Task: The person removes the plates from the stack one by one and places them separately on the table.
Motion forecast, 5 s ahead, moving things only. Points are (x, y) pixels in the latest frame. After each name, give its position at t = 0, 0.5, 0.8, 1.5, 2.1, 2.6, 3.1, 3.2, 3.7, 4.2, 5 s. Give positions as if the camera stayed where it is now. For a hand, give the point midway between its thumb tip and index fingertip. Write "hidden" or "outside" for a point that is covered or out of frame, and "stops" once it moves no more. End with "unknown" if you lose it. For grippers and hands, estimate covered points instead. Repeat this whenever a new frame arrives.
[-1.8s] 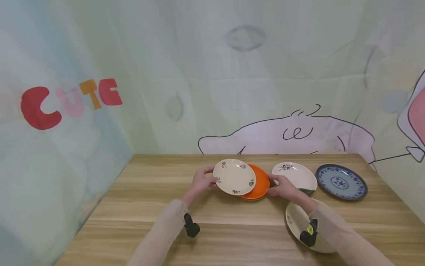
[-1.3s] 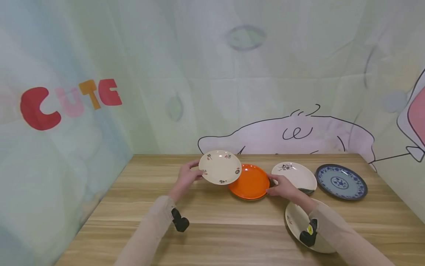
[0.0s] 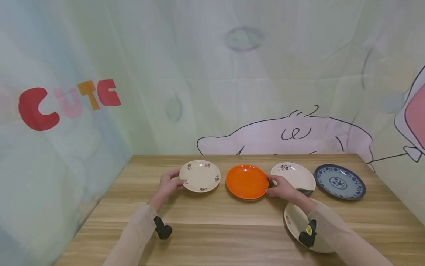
left hand: (175, 175) (176, 178) (175, 180) (173, 182) (172, 182) (177, 175) (199, 171) (203, 172) (216, 177) (220, 179) (220, 180)

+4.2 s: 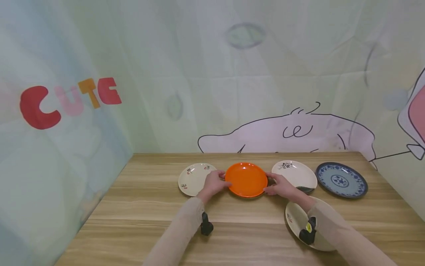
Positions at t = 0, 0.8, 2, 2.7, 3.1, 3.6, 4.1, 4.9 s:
orange plate: (246, 180) (246, 180) (229, 178) (211, 171) (199, 170) (186, 168) (173, 171) (159, 174)
left hand: (221, 178) (220, 178) (204, 173) (186, 171) (175, 171) (160, 170) (150, 175) (136, 180)

